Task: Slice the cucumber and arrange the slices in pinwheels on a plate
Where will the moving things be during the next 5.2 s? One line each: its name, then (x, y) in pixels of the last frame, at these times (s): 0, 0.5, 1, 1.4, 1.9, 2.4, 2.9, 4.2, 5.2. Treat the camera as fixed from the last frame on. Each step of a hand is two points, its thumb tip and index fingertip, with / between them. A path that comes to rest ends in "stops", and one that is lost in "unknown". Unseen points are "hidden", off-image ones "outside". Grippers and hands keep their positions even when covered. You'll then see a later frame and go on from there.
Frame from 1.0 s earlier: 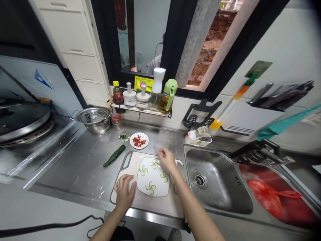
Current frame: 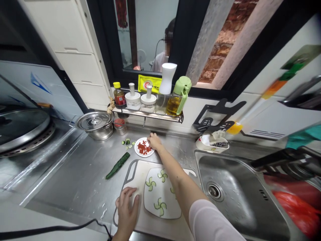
small red chili piece: hidden (153, 145) (165, 173) (163, 175) stops
left hand: (137, 196)/(136, 189) (137, 194)/(136, 188) (147, 188)/(147, 185) (152, 177)/(151, 175) (160, 174)/(158, 172) (160, 174)/(158, 173) (160, 174)/(158, 173) (159, 175)/(159, 174) (150, 190)/(151, 189)
right hand: (149, 141)/(148, 143) (153, 144)/(152, 144) (167, 171)/(165, 171) (165, 175)/(163, 175) (163, 175)/(162, 175) (164, 175)/(163, 175) (164, 175)/(163, 175) (165, 174)/(164, 174) (153, 145)/(152, 146)

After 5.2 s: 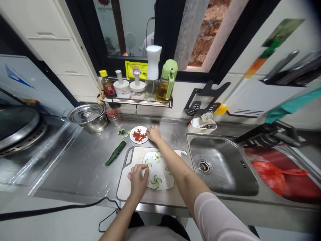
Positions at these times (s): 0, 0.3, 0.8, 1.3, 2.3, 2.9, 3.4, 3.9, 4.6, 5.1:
small red chili piece: hidden hidden hidden (146, 135) (157, 164) (166, 164) (174, 164) (171, 168) stops
left hand: (146, 169)/(147, 168) (145, 168)/(146, 167) (143, 167)/(144, 166) (144, 163)/(144, 162) (154, 164)/(154, 166) (161, 163)/(161, 164) (164, 161)/(163, 162) (166, 166)/(166, 167) stops
right hand: (148, 132)/(147, 133) (146, 132)/(144, 132) (144, 132)/(144, 132) (146, 133)/(145, 134) (158, 164)/(157, 165) (166, 163)/(166, 165) (174, 163)/(174, 164) (172, 169)/(171, 170) stops

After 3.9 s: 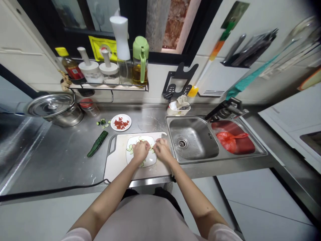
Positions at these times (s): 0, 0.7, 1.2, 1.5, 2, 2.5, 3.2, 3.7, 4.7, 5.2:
left hand: (149, 146)/(149, 147) (150, 147)/(150, 148) (151, 146)/(150, 147) (150, 146)/(150, 147) (151, 147)/(151, 147) (149, 145)/(151, 145) (140, 149)/(141, 148) (135, 149)/(136, 148) (132, 148)/(133, 147) (132, 150)/(133, 148)
right hand: (154, 147)/(154, 149) (153, 147)/(153, 149) (155, 147)/(154, 147) (155, 147)/(155, 147) (154, 147)/(154, 148) (157, 145)/(156, 145) (136, 129)/(135, 130) (127, 122)/(126, 123) (124, 118)/(124, 118) (124, 118)/(124, 119)

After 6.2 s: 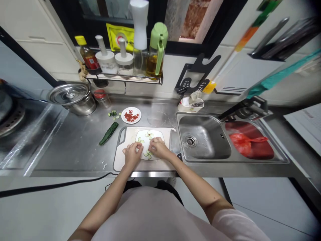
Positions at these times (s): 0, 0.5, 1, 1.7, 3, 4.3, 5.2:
left hand: (142, 146)/(142, 145) (144, 152)/(143, 151) (145, 153)/(145, 152) (146, 152)/(147, 152) (146, 151)/(146, 151) (144, 147)/(144, 147) (141, 147)/(142, 146)
right hand: (150, 148)/(149, 150) (149, 152)/(149, 153) (148, 152)/(149, 154) (148, 152)/(149, 153) (152, 151)/(152, 152) (155, 131)/(154, 133) (138, 116)/(137, 116)

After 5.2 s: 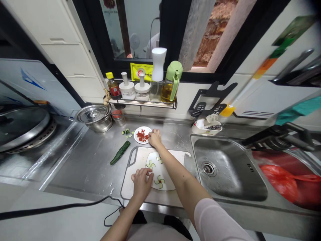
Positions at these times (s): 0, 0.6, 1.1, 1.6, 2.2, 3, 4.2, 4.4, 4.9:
small red chili piece: hidden hidden (149, 134) (154, 156) (151, 167) stops
left hand: (151, 173)/(152, 172) (148, 172)/(150, 171) (149, 173)/(150, 171) (146, 166)/(146, 165) (145, 165)/(146, 164) (147, 165)/(148, 163) (148, 164)/(147, 163) (149, 164)/(148, 163) (141, 162)/(140, 159)
right hand: (150, 137)/(148, 137) (147, 135)/(146, 136) (149, 133)/(148, 134) (154, 154)/(154, 155) (152, 164)/(151, 166) (151, 164)/(151, 165) (157, 162)/(156, 162) (156, 164)/(156, 163) (184, 164)/(183, 161)

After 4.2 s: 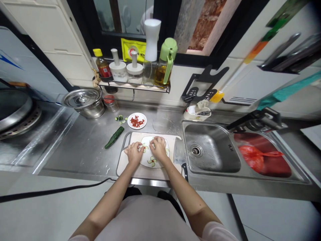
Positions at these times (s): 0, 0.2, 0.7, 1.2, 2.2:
left hand: (142, 146)/(142, 145) (143, 147)/(142, 145) (136, 145)/(135, 142) (137, 157)/(136, 151) (145, 158)/(142, 151)
right hand: (151, 145)/(150, 144) (150, 146)/(150, 145) (176, 144)/(174, 141) (171, 162)/(171, 157) (171, 160)/(172, 156)

